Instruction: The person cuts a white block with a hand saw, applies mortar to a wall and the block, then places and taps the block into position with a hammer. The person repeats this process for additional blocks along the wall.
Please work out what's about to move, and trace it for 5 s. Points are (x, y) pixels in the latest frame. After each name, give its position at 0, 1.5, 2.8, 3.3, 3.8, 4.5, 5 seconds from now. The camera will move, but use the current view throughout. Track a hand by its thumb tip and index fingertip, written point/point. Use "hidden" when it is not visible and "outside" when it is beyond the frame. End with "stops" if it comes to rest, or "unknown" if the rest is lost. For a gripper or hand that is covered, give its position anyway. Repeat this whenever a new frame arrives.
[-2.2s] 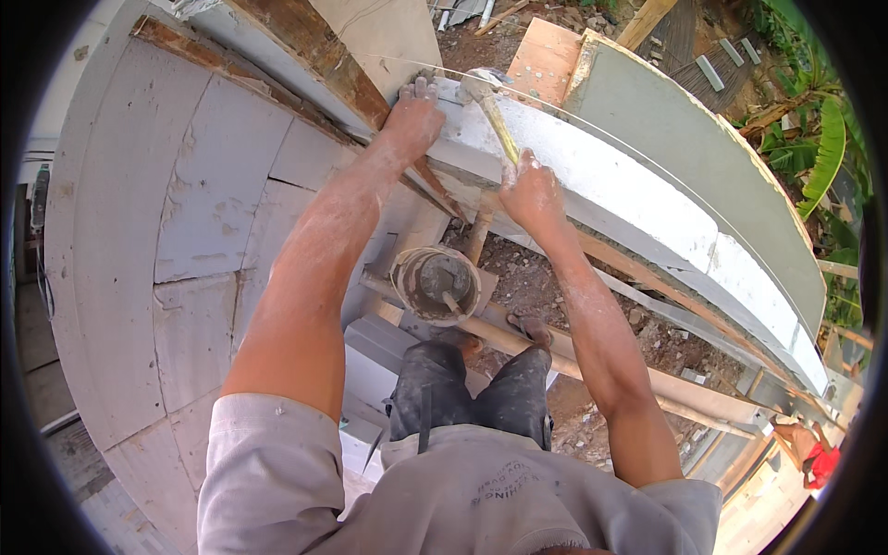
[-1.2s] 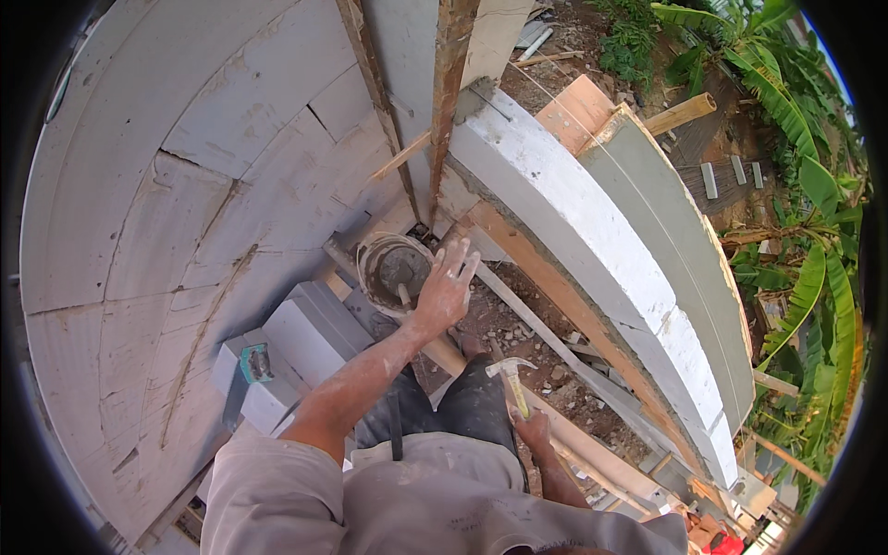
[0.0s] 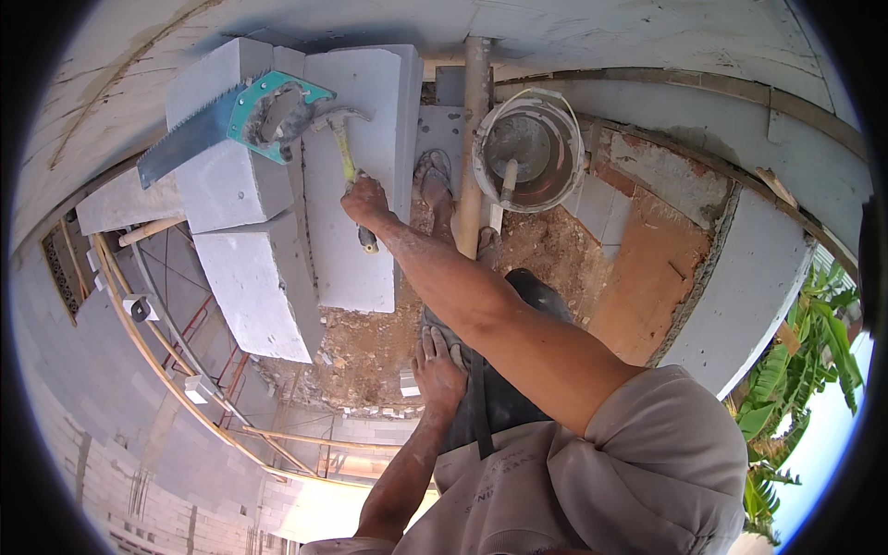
red mortar bucket: (527, 153) (524, 156) (548, 323) (540, 390) (564, 401) (570, 399) (550, 384)
mortar trowel: (512, 169) (531, 184) (557, 299) (545, 318) (557, 321) (511, 316) (512, 302)
left hand: (457, 347)/(434, 329) (485, 148)/(474, 144) (484, 354)/(475, 331) (472, 411)/(467, 386) (476, 421)/(471, 400) (471, 416)/(466, 397) (461, 409)/(454, 383)
right hand: (349, 196)/(353, 189) (537, 202)/(541, 195) (552, 348)/(553, 329) (585, 359)/(586, 333) (555, 378)/(561, 364) (536, 373)/(537, 356) (544, 364)/(540, 349)

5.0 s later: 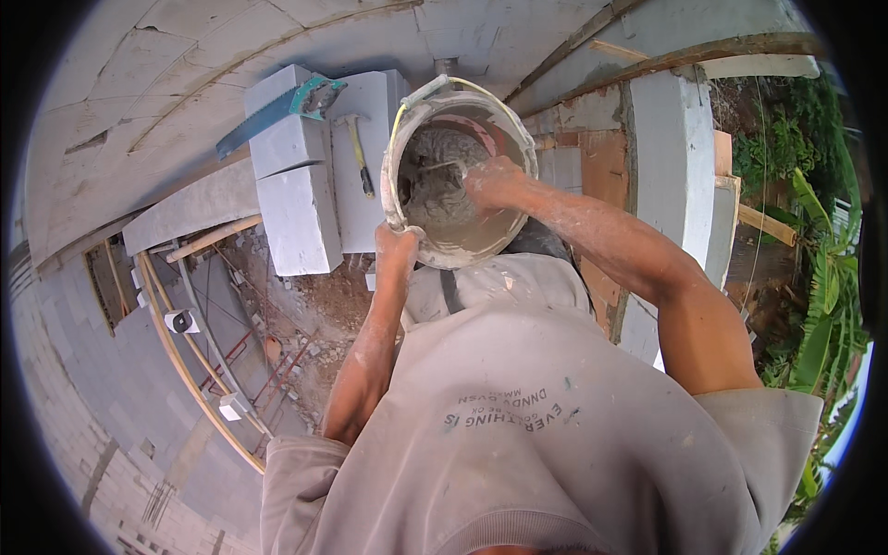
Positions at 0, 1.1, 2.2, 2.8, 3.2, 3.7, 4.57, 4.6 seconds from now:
mortar trowel: (450, 166) (462, 181) (441, 242) (446, 213) (448, 191) (482, 194) (465, 166) (466, 168)
left hand: (419, 233)/(416, 222) (415, 243)/(414, 232) (407, 250)/(404, 236) (408, 243)/(406, 227) (409, 232)/(409, 221) (421, 239)/(418, 226) (425, 235)/(423, 222) (425, 232)/(423, 219)
right hand: (483, 211)/(482, 207) (466, 213)/(479, 214) (452, 232)/(460, 232) (461, 239)/(472, 239) (482, 217)/(478, 200) (482, 201)/(492, 208) (479, 218)/(485, 214) (479, 217)/(483, 213)

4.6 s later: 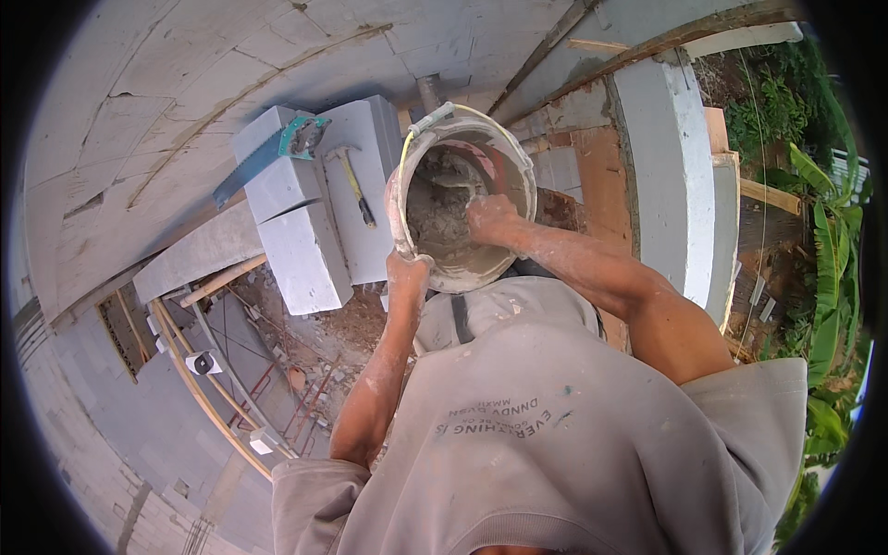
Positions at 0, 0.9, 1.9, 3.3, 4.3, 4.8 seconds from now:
red mortar bucket: (461, 200) (476, 198) (465, 186) (504, 184) (485, 188) (485, 185)
mortar trowel: (458, 185) (462, 210) (474, 205) (513, 200) (492, 214) (503, 208)
left hand: (426, 256)/(423, 243) (434, 242)/(430, 232) (420, 236)/(414, 215) (451, 217)/(449, 203) (447, 241)/(440, 224) (443, 235)/(436, 215)
right hand: (478, 232)/(482, 226) (490, 242)/(490, 235) (473, 246)/(469, 237) (522, 251)/(523, 248) (518, 245)/(521, 247) (522, 246)/(529, 251)

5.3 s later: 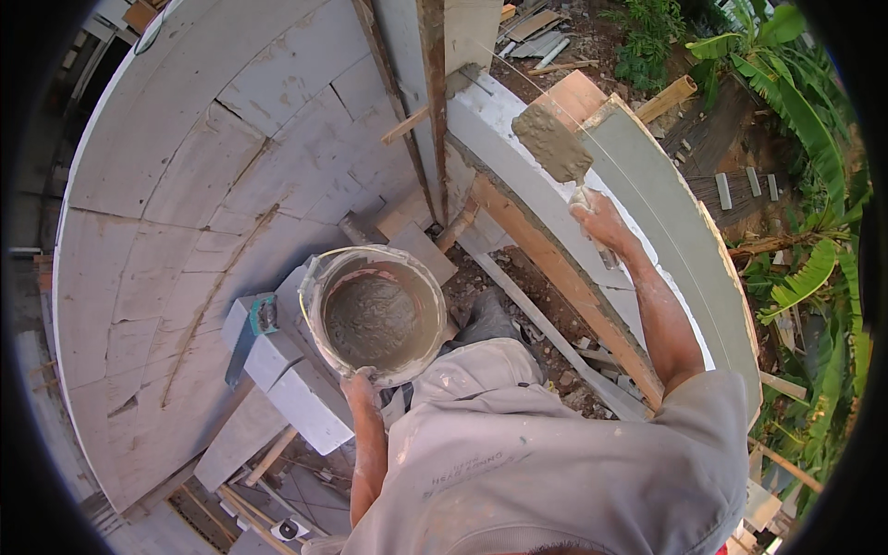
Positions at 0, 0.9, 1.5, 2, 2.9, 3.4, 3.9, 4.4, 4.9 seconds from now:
red mortar bucket: (375, 315) (362, 324) (362, 308) (367, 314) (373, 305) (380, 292) (380, 295) (366, 300) (370, 293)
mortar trowel: (558, 153) (522, 95) (512, 116) (481, 138) (401, 294) (419, 284) (608, 182) (533, 194) (403, 262)
left hand: (369, 367)/(360, 359) (364, 378)/(354, 369) (356, 357)/(347, 346) (350, 366)/(342, 352) (369, 358)/(356, 347) (368, 341)/(359, 332) (364, 339)/(354, 326) (344, 348)/(336, 330) (357, 345)/(349, 332)
right hand: (570, 208)/(574, 209) (525, 134)/(535, 131) (517, 155)/(530, 153) (456, 180)/(481, 174) (434, 317)/(443, 309) (459, 310)/(473, 312) (617, 230)/(626, 224) (505, 231)/(528, 225) (419, 292)/(424, 285)

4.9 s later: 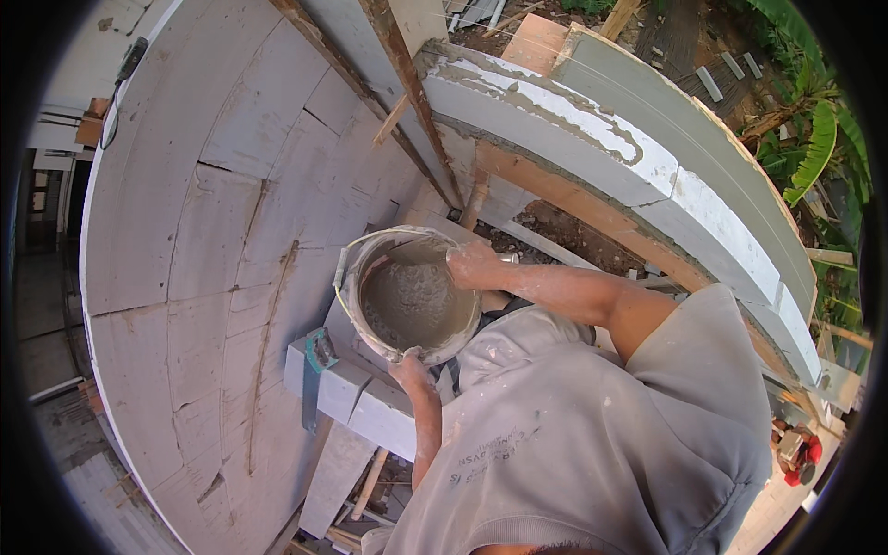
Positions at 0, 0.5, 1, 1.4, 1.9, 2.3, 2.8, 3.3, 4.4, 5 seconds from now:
red mortar bucket: (412, 294) (414, 286) (416, 278) (424, 278) (423, 288) (430, 290) (424, 288) (420, 299) (467, 269) (458, 234)
mortar trowel: (433, 253) (437, 274) (646, 149) (661, 169) (503, 228) (441, 278) (468, 223) (524, 78) (513, 254) (473, 240)
left hand: (417, 348)/(406, 340) (414, 341)/(403, 334) (415, 333)/(403, 322) (414, 333)/(405, 323) (421, 338)/(412, 332) (438, 344)/(426, 339) (428, 341)/(412, 337) (431, 352)/(423, 348) (483, 298)/(444, 287) (453, 263)/(449, 261)
right hand: (459, 276)/(461, 267) (476, 287)/(486, 287) (656, 200)/(661, 190) (644, 208)/(657, 199) (537, 267)/(535, 247) (480, 284)/(483, 275) (525, 247)/(529, 251) (556, 123)/(562, 112) (536, 259)/(541, 256) (504, 257)/(512, 255)

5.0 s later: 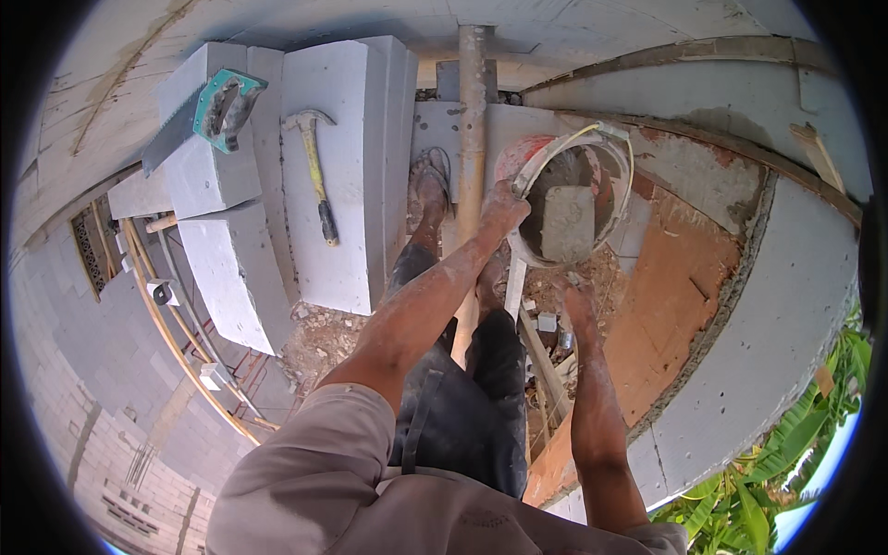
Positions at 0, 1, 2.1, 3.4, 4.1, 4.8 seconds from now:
red mortar bucket: (562, 194) (522, 149) stops
mortar trowel: (569, 233) (554, 174) (456, 168) (547, 171) (573, 183) (355, 198)
short white concrete block: (233, 277) (233, 277) (238, 284) (271, 233) (231, 259) (214, 290)
left hand: (517, 205)/(512, 189) (223, 280)/(222, 275) (219, 287)/(236, 298) (190, 305)/(189, 279) (234, 323)/(185, 254) (268, 297)/(201, 233)
right hand: (554, 279)/(557, 280) (559, 212)/(565, 216) (269, 306)/(286, 263) (531, 178)/(545, 167) (578, 243)/(577, 243) (375, 303)/(388, 278)

